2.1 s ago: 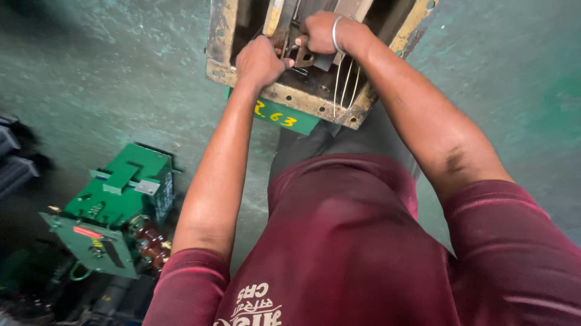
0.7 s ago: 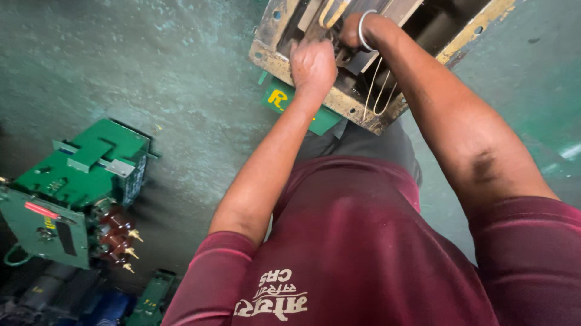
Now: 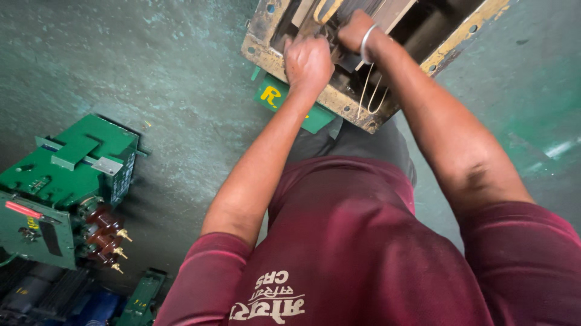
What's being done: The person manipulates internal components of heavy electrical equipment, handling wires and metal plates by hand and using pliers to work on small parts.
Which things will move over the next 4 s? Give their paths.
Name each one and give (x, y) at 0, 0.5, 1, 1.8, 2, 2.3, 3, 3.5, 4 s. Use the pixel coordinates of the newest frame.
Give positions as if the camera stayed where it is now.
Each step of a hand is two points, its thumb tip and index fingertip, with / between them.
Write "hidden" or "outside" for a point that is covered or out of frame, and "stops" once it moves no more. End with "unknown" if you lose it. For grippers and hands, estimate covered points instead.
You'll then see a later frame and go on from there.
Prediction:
silver bolt: hidden (345, 24) (329, 43) (316, 36) stops
left hand: (321, 54)/(322, 51) (320, 62)/(320, 47) (334, 32)/(330, 34) (310, 30)/(309, 22) (317, 36)/(307, 27) (315, 37)/(313, 29) (316, 31)/(310, 29) (314, 27)/(312, 29) (313, 26)/(310, 31)
right hand: (342, 33)/(348, 32) (353, 15)/(353, 12) (326, 28)/(329, 24) (349, 33)/(352, 30) (345, 41)/(346, 34) (340, 32)/(346, 23) (340, 38)/(336, 36) (336, 38)/(335, 36) (333, 42)/(334, 38)

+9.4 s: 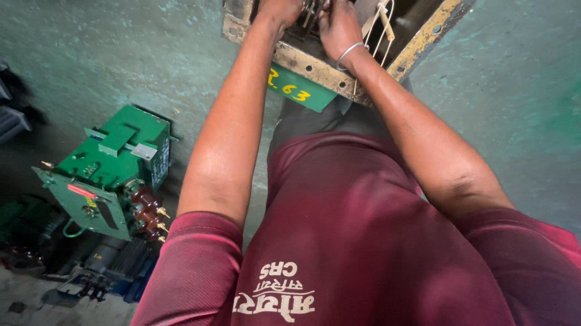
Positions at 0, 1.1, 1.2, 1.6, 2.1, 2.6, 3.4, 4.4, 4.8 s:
left hand: outside/(295, 5) outside/(297, 2) outside/(299, 3) outside (300, 2)/outside outside outside (304, 5)/outside outside

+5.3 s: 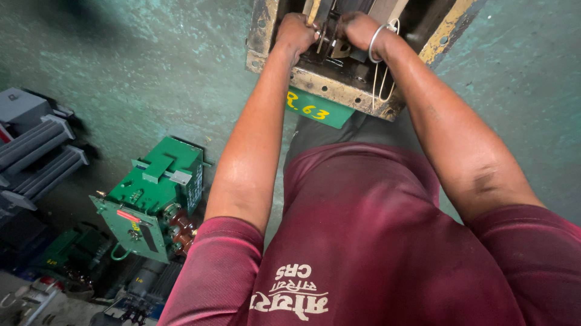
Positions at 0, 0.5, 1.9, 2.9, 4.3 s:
right hand: (343, 27)/(337, 29) (335, 32)/(336, 36) (337, 33)/(331, 35) (334, 34)/(328, 38) (333, 34)/(330, 43)

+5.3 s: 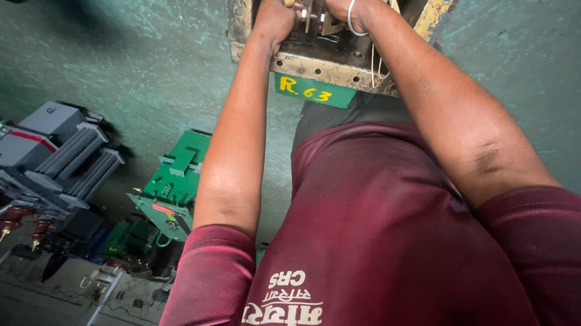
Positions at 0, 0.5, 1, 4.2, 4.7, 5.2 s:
left hand: (304, 5)/(303, 6) (303, 9)/(301, 8) (304, 10)/(303, 10) (299, 39)/(301, 30) stops

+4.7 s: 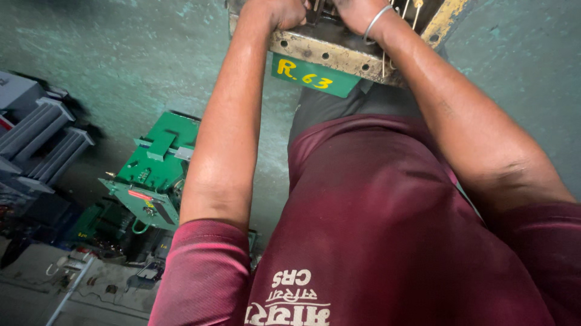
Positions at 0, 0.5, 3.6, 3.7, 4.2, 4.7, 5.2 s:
left hand: (299, 18)/(304, 13) (303, 19)/(304, 17) (302, 18)/(305, 14) (301, 17)/(303, 12) (286, 16)/outside (265, 99)/(259, 86) (276, 117)/(272, 106)

